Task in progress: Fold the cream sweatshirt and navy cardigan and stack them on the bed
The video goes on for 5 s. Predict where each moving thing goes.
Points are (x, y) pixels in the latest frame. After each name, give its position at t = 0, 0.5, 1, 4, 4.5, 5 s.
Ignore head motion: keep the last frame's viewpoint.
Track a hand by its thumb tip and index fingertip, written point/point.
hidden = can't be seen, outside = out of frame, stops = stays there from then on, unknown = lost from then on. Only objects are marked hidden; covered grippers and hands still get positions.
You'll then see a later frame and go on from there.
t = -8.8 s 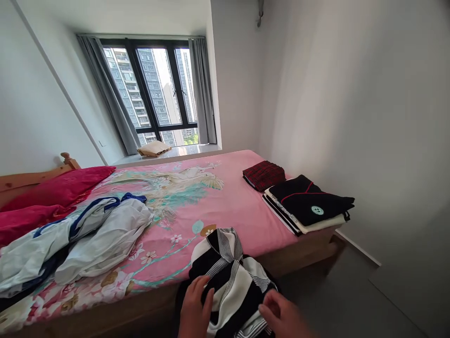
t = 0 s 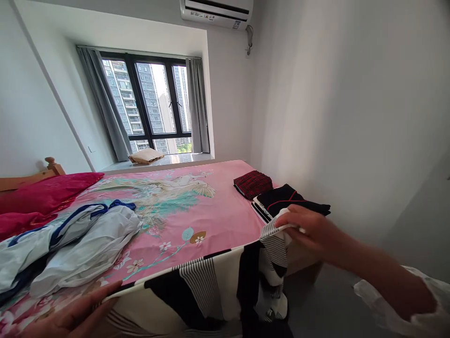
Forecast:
black and cream striped shirt: (211, 291) (231, 272) (227, 224) (195, 147) (198, 247) (198, 264)
right hand: (288, 229)/(278, 231) (333, 183)/(322, 183) (213, 142)/(211, 128) (275, 133)/(268, 128) (254, 280)/(248, 280) (257, 314)/(249, 310)

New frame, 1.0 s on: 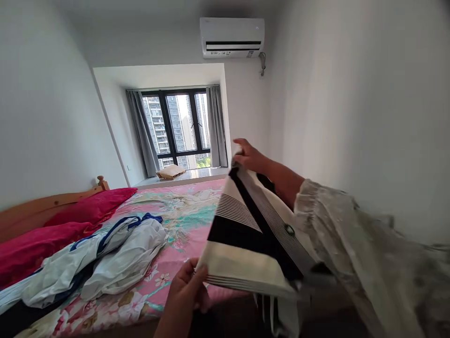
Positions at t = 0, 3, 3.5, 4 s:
black and cream striped shirt: (257, 239) (222, 164) (224, 262) (225, 281)
left hand: (210, 269)/(209, 272) (143, 170)/(146, 163) (154, 298)/(155, 290) outside/(164, 326)
right hand: (238, 159)/(236, 146) (301, 147)/(293, 142) (288, 309)/(281, 308) outside

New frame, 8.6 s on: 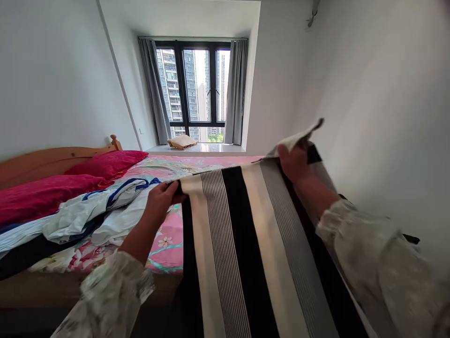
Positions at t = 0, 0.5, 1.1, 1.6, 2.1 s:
black and cream striped shirt: (264, 249) (233, 235) (235, 238) (236, 244) (238, 250)
right hand: (284, 151)/(283, 147) (294, 279)/(296, 281) (298, 278)/(298, 278) (292, 298)/(284, 296) (311, 304)/(317, 305)

